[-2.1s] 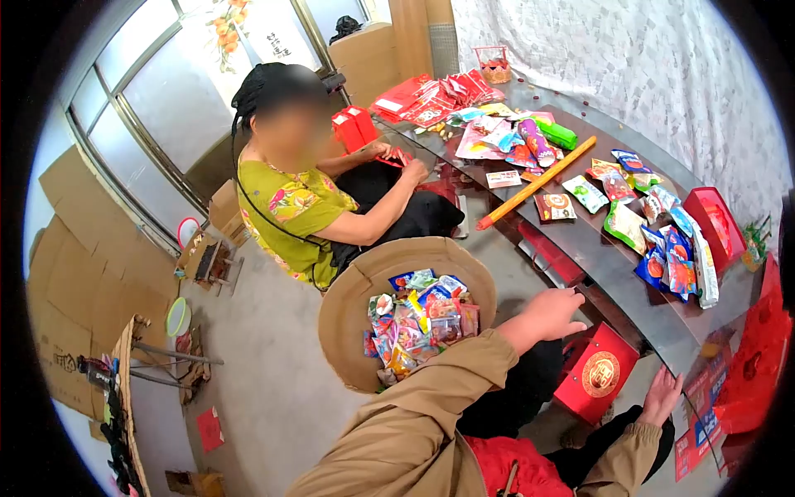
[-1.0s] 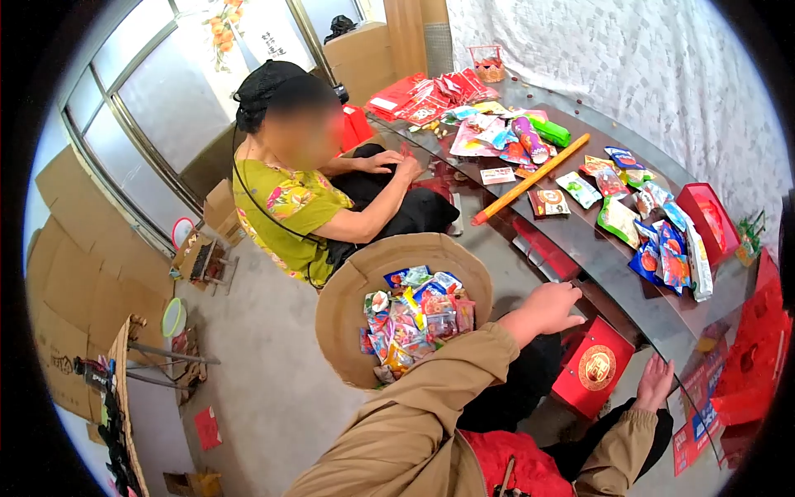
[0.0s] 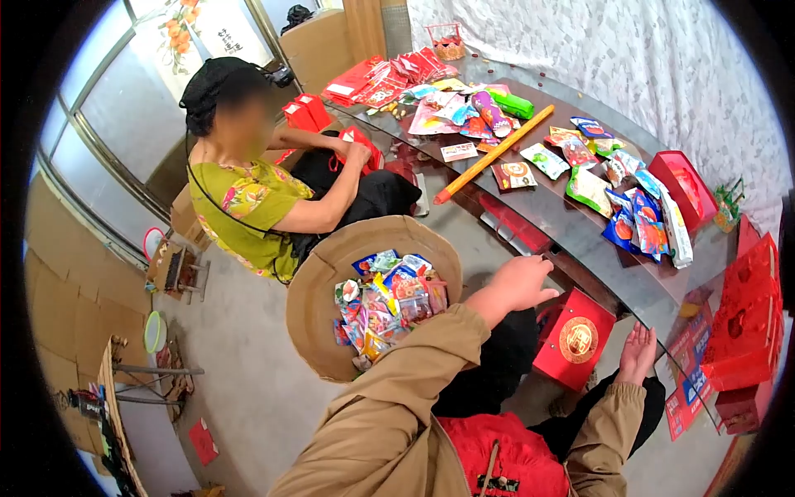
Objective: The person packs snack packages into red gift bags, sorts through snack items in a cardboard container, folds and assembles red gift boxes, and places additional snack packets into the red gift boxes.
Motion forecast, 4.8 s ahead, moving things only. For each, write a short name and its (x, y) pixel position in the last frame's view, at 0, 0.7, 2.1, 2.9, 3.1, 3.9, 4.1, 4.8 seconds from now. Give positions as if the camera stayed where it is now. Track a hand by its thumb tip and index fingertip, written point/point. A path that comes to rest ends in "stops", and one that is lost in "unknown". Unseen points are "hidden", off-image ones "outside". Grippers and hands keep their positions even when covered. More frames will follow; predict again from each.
left hand: (550, 293)/(545, 269) (555, 290)/(529, 284) (554, 291)/(531, 285) (556, 294)/(533, 287) (556, 294)/(533, 286) (557, 294)/(534, 287) (559, 297)/(537, 290) (560, 299)/(540, 290)

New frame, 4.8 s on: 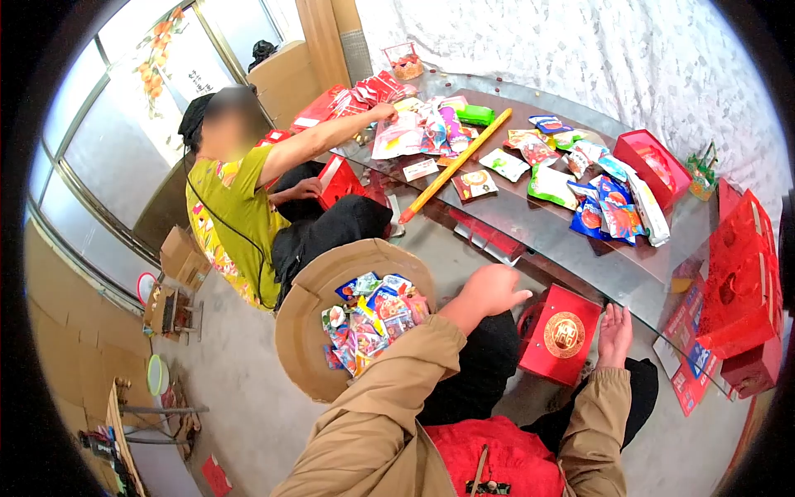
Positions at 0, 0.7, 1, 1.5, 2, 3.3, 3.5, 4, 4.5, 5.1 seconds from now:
left hand: (529, 295)/(508, 290) (529, 293)/(509, 288) (526, 291)/(505, 287) (518, 289)/(499, 285) (502, 286)/(483, 283) (510, 280)/(500, 279) (518, 284)/(507, 283) (523, 284)/(510, 284) (535, 289)/(523, 287) (544, 292)/(532, 289)
right hand: (628, 308)/(619, 304) (630, 305)/(620, 301) (634, 307)/(623, 303) (641, 307)/(631, 303) (634, 305)/(623, 300) (570, 340)/(590, 330) (574, 347)/(584, 344) (571, 344)/(578, 340) (573, 339)/(581, 337) (635, 310)/(623, 300)

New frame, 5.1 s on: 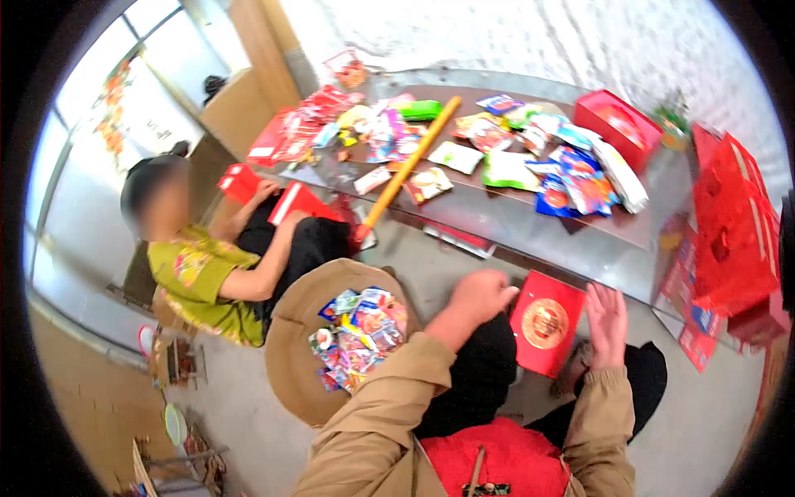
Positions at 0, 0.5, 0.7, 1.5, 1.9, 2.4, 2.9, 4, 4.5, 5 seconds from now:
left hand: (513, 290)/(500, 288) (514, 292)/(500, 289) (513, 291)/(499, 287) (507, 289)/(493, 287) (501, 287)/(488, 285) (501, 286)/(487, 285) (506, 287)/(492, 284) (500, 289)/(487, 286) (494, 279)/(488, 267) (333, 218)/(317, 220)
right hand: (619, 289)/(604, 280) (629, 258)/(633, 239) (609, 261)/(614, 243) (669, 255)/(660, 240) (660, 262)/(641, 244) (622, 287)/(599, 283) (582, 315)/(574, 286) (570, 292)/(571, 271) (564, 298)/(562, 280) (558, 298)/(554, 281)

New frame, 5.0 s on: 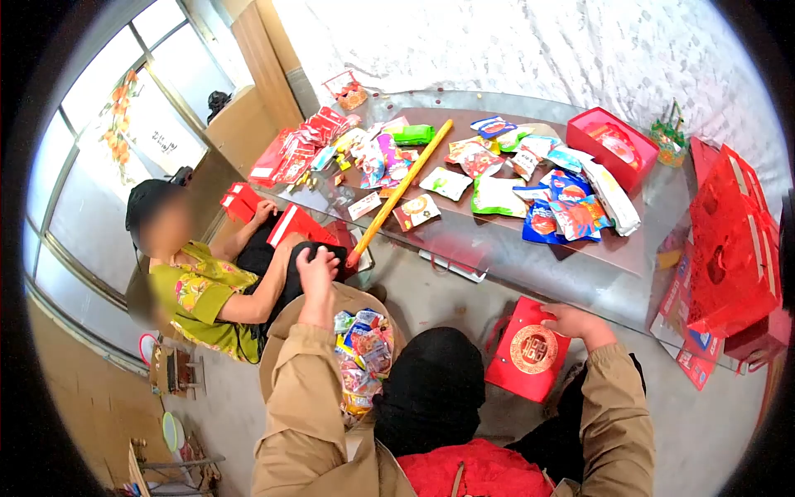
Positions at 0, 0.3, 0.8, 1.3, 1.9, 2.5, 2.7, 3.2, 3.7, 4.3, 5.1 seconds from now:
stack of flat red gift bags: (270, 159) (270, 159) (270, 159) (270, 159) (270, 159) (270, 159) (270, 159) (270, 159) (270, 159) (328, 210) (529, 328)
left hand: (322, 246)/(308, 247) (368, 264)/(353, 257) (488, 329)/(488, 285) (483, 325)/(479, 285) (476, 324)/(471, 287) (474, 324)/(469, 286) (472, 323)/(468, 286) (461, 300)/(440, 265) (292, 240)/(306, 236) (303, 234)/(311, 229) (454, 365)/(449, 328)
right hand: (543, 326)/(542, 308) (550, 324)/(550, 305) (539, 330)/(538, 311) (555, 327)/(556, 310) (552, 321)/(554, 307) (550, 322)/(553, 308) (546, 321)/(547, 307) (541, 323)/(541, 307) (546, 322)/(546, 305) (534, 320)/(533, 304) (544, 302)/(531, 287)

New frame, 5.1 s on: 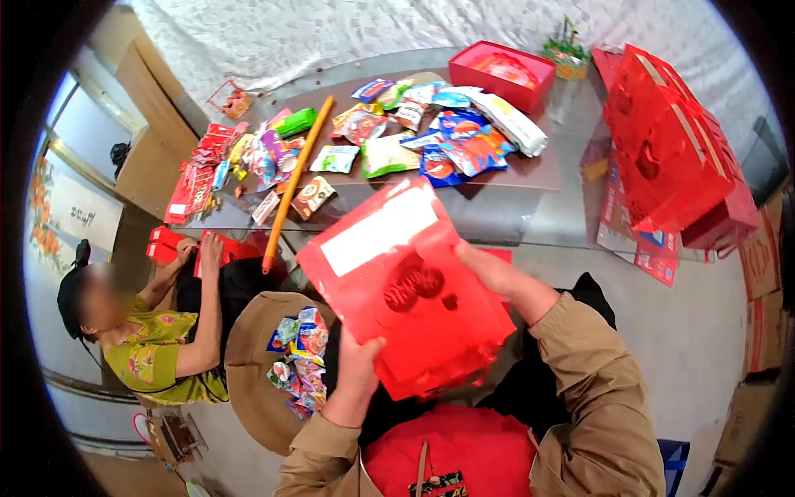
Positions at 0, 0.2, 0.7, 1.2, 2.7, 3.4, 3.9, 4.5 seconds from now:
stack of flat red gift bags: (404, 288) (457, 329) (482, 319) (480, 292) (437, 317) stops
red gift bag with heart print: hidden hidden hidden hidden (486, 311) (493, 333) (477, 313) (467, 295)
left hand: (383, 339)/(367, 304) (440, 361)/(428, 333) (456, 315)/(450, 295) (451, 294)/(454, 284) (442, 337)/(447, 324) (458, 337)/(458, 334) (456, 328)/(453, 323) (411, 314)/(378, 284)
right hand: (451, 249)/(437, 237) (462, 294)/(455, 268) (502, 294)/(505, 281) (498, 278)/(494, 275) (517, 301)/(506, 274) (527, 276)/(524, 260) (489, 351)/(487, 342) (532, 301)/(523, 285)

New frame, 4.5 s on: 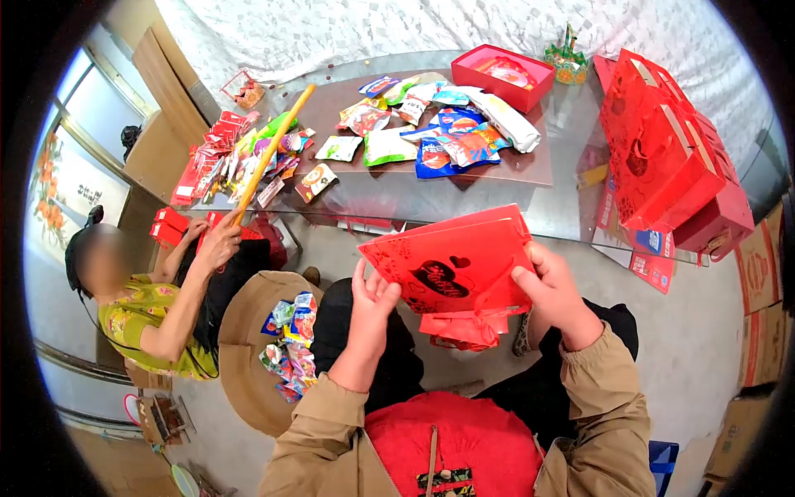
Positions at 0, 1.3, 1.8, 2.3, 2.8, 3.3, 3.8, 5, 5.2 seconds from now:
red gift bag with heart print: (450, 267) (452, 342) (455, 336) (456, 330) (474, 310) (485, 319) (471, 305) (471, 238) (468, 238)
left hand: (395, 283)/(368, 257) (354, 310)/(399, 284) (360, 295)/(395, 275) (361, 289)/(397, 273) (388, 297)/(416, 286) (392, 297)/(417, 286) (379, 292)/(407, 287) (419, 239)/(433, 220) (414, 234)/(434, 215)

